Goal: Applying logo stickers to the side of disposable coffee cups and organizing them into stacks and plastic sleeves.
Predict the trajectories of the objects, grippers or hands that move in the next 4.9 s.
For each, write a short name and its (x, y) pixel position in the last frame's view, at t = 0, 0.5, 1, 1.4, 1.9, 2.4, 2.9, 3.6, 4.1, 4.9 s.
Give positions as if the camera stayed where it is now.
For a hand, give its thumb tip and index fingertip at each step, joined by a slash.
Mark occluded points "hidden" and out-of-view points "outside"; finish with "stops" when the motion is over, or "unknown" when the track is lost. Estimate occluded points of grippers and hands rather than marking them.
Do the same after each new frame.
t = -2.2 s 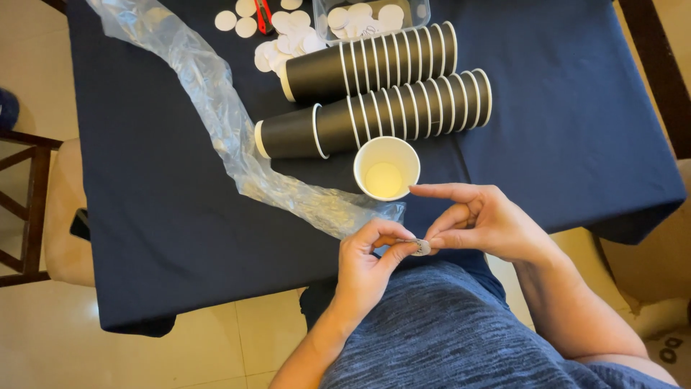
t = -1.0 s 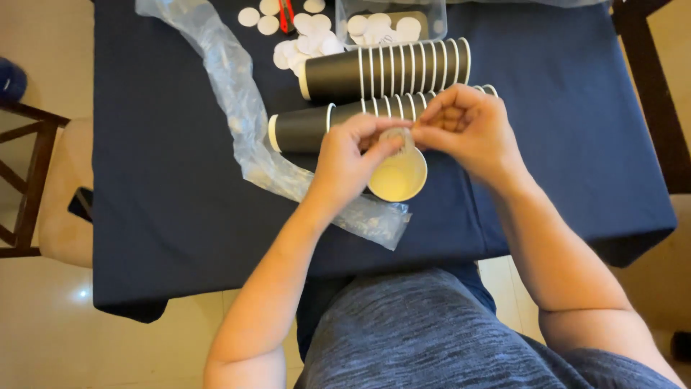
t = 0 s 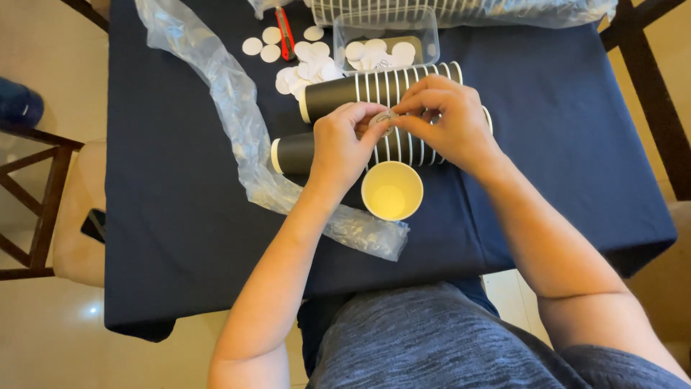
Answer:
black paper cup: (392, 191) (392, 191) (392, 191) (392, 191) (396, 136) (385, 98) (397, 101) (400, 110) (402, 114) (405, 113)
round MC logo sticker: (383, 119) (385, 87) (397, 86) (383, 166) outside hidden hidden (418, 120) (415, 125) (415, 126)
round white sticker backing: hidden (370, 90) (298, 74) (306, 53) hidden hidden hidden hidden hidden hidden
left hand: (396, 120)/(391, 110) (370, 81)/(376, 82) (290, 71)/(290, 76) (298, 61)/(300, 50) (359, 113)/(374, 80) (407, 130)/(379, 85) (423, 139)/(361, 81) (403, 126)/(357, 68) (387, 122)/(360, 74) (388, 121)/(365, 72)
right hand: (397, 117)/(399, 111) (392, 80)/(395, 84) (416, 87)/(420, 87) (424, 213)/(401, 169) (426, 110)/(449, 19) (420, 92)/outside (408, 108)/(479, 5) (432, 117)/(436, 121) (429, 118)/(429, 121) (432, 118)/(431, 124)

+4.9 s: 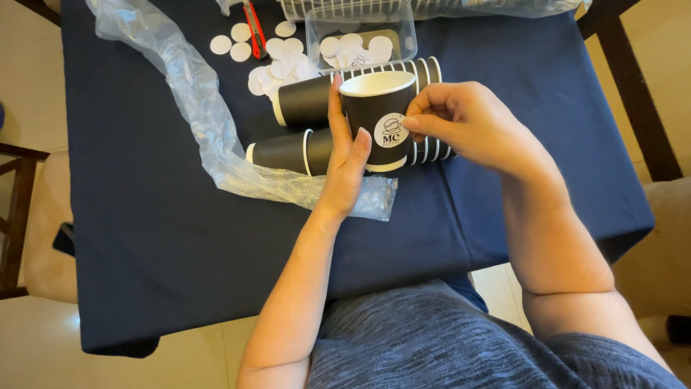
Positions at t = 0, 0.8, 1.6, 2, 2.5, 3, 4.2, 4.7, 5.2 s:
black paper cup: (379, 119) (376, 120) (375, 125) (375, 124) (382, 127) (389, 131) (493, 57) (481, 56) (481, 56)
round MC logo sticker: (391, 130) (385, 132) (382, 136) (381, 129) (391, 138) (396, 144) (473, 79) (468, 79) (462, 79)
left hand: (362, 127)/(336, 75) (367, 129)/(333, 77) (346, 129)/(327, 84) (345, 126)/(329, 85) (358, 132)/(335, 86) (359, 135)/(345, 87) (337, 177)/(322, 133) (304, 188)/(289, 128) (277, 189)/(263, 140)
right hand: (407, 122)/(407, 127) (403, 123)/(404, 126) (380, 122)/(418, 88) (378, 135)/(392, 44) (381, 128)/(404, 82) (372, 135)/(401, 94) (474, 76)/outside (388, 140)/(393, 91) (344, 177)/(325, 126)

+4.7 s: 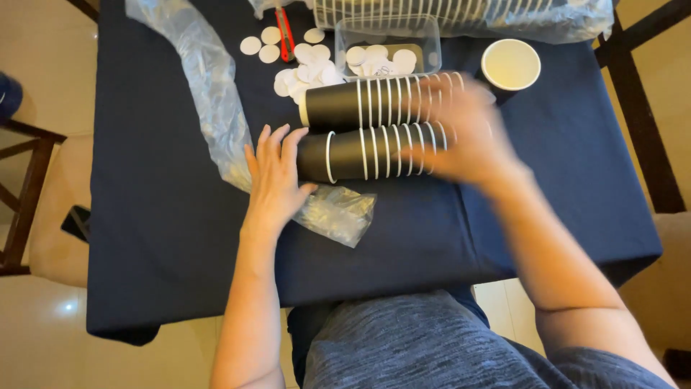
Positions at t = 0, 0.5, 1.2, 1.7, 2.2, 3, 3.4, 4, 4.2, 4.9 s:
black paper cup: (302, 158) (283, 160) (315, 176) (392, 197) (388, 193) (391, 191) (392, 187) (398, 186) stops
round MC logo sticker: hidden hidden hidden hidden hidden (393, 63) (412, 117) (408, 198) (411, 209) (416, 212)
left hand: (313, 190)/(303, 131) (286, 189)/(278, 140) (338, 204)/(290, 173) (395, 227)/(373, 183) (397, 220)/(358, 182) (407, 214)/(372, 169) (406, 219)/(370, 171) (374, 205)/(382, 183) (406, 216)/(399, 183) (404, 209)/(416, 195)
right hand: (401, 149)/(410, 102) (353, 183)/(339, 131) (354, 110)/(351, 81) (350, 60)/(349, 60) (347, 45)/(345, 42) (389, 63)/(398, 58) (417, 118)/(417, 96) (411, 194)/(418, 173) (409, 202)/(416, 185) (431, 215)/(438, 179)

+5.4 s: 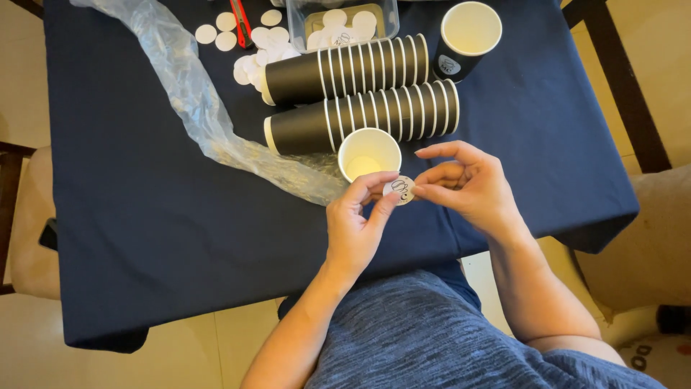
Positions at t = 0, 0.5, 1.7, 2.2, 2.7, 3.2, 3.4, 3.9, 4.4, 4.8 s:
round MC logo sticker: (398, 190) (392, 203) (392, 203) (391, 202) (392, 202) stops
left hand: (396, 192)/(396, 173) (405, 204)/(391, 185) (403, 203)/(390, 187) (403, 202)/(390, 187) (403, 202)/(392, 188) (404, 207)/(391, 189) stops
right hand: (416, 194)/(419, 152) (412, 207)/(407, 153) (408, 206)/(403, 156) (410, 206)/(406, 151) (411, 207)/(406, 148) (412, 209)/(402, 146) (413, 210)/(403, 147) (411, 210)/(401, 143) stops

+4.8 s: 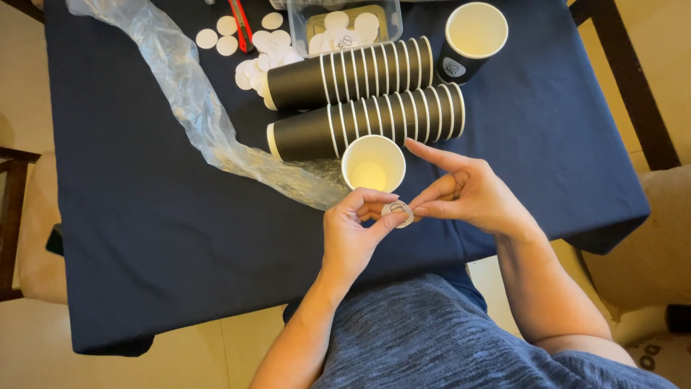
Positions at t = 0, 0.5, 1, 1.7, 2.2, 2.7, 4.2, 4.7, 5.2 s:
black paper cup: (374, 165) (374, 165) (374, 165) (374, 165) (374, 165) (374, 165) (374, 176) (358, 155) (345, 125)
round MC logo sticker: (397, 214) (397, 213) (398, 213) (339, 166) (293, 143) (293, 137) (431, 121) (432, 99) (435, 82)
round white sticker backing: hidden hidden hidden (345, 160) (281, 59) (275, 58) hidden hidden hidden
left hand: (409, 215)/(396, 194) (409, 214)/(396, 195) (409, 216)/(398, 190) (350, 169)/(350, 156) (275, 178)/(287, 146) (280, 190)/(288, 137) (389, 210)/(341, 114) (359, 159)/(310, 101) (357, 146)/(313, 79)
right hand: (417, 216)/(407, 143) (419, 214)/(409, 142) (417, 212)/(406, 142) (352, 153)/(324, 88) (290, 46)/(262, 4) (276, 50)/(275, 44) (443, 136)/(441, 130) (396, 189)/(442, 119) (428, 142)/(450, 99)

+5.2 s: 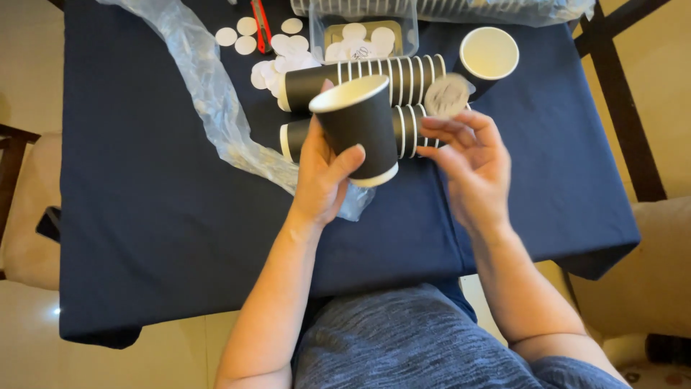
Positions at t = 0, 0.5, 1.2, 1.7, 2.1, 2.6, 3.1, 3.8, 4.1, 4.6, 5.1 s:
black paper cup: (358, 130) (366, 135) (369, 141) (368, 142) (367, 144) (375, 146) (380, 147) (373, 156) (379, 159) (372, 164) (376, 168)
round MC logo sticker: (447, 96) (395, 158) (382, 155) (379, 157) (379, 158) (381, 160) (381, 162) (377, 169) (382, 173) (376, 182) (379, 179)
left hand: (369, 151)/(331, 84) (379, 150)/(329, 89) (348, 143)/(327, 102) (361, 147)/(329, 101) (379, 153)/(328, 100) (379, 153)/(327, 104) (369, 153)/(329, 106) (360, 159)/(326, 113) (355, 163)/(333, 117) (354, 161)/(334, 117) (391, 179)/(330, 119)
right hand: (436, 152)/(460, 114) (405, 152)/(412, 158) (395, 155)/(400, 158) (391, 156)/(397, 158) (391, 158)/(396, 160) (386, 154)/(407, 139) (385, 147)/(395, 92) (379, 167)/(391, 105) (377, 162)/(398, 115) (359, 204)/(383, 97) (392, 163)/(387, 111)

